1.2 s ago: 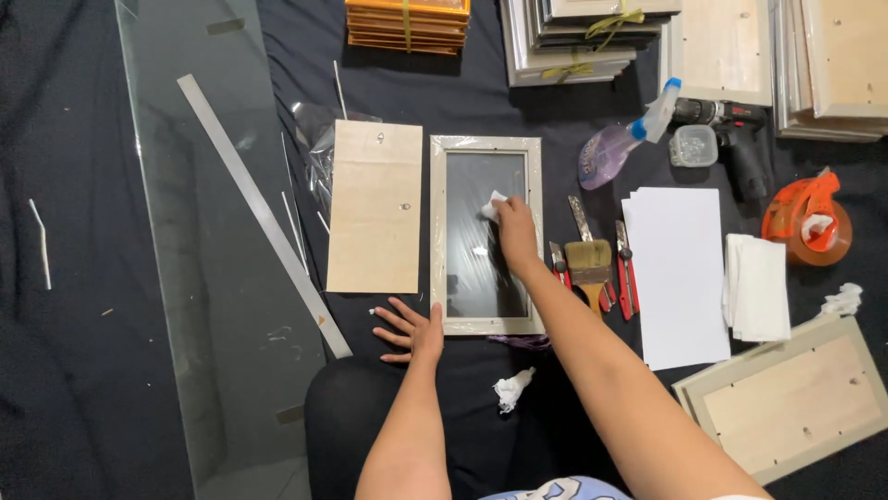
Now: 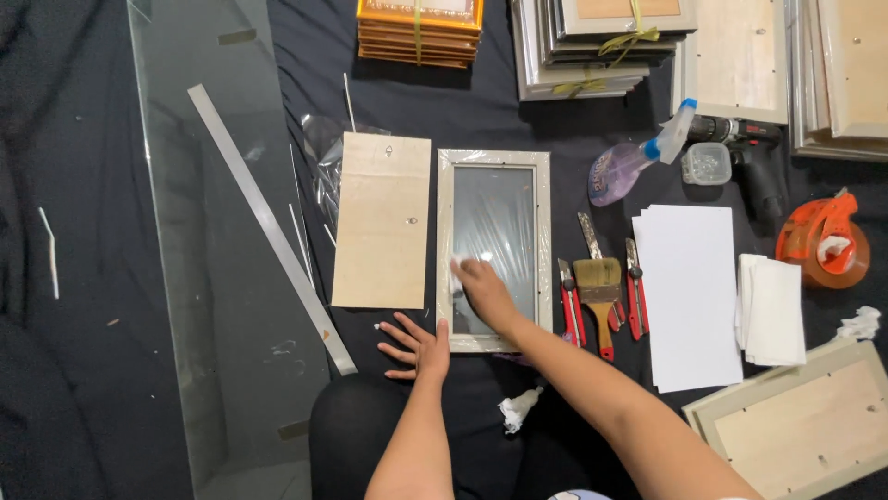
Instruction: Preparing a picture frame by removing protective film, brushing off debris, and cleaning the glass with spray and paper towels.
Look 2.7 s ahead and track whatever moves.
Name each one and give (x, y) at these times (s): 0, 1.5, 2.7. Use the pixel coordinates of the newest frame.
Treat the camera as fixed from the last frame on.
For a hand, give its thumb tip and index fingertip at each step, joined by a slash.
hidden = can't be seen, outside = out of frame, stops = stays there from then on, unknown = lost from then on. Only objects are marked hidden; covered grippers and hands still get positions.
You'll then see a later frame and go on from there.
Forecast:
crumpled white paper towel: (457, 275) (484, 175) (472, 175)
right hand: (465, 279)/(447, 264) (478, 186)/(482, 185) (472, 174)/(475, 191)

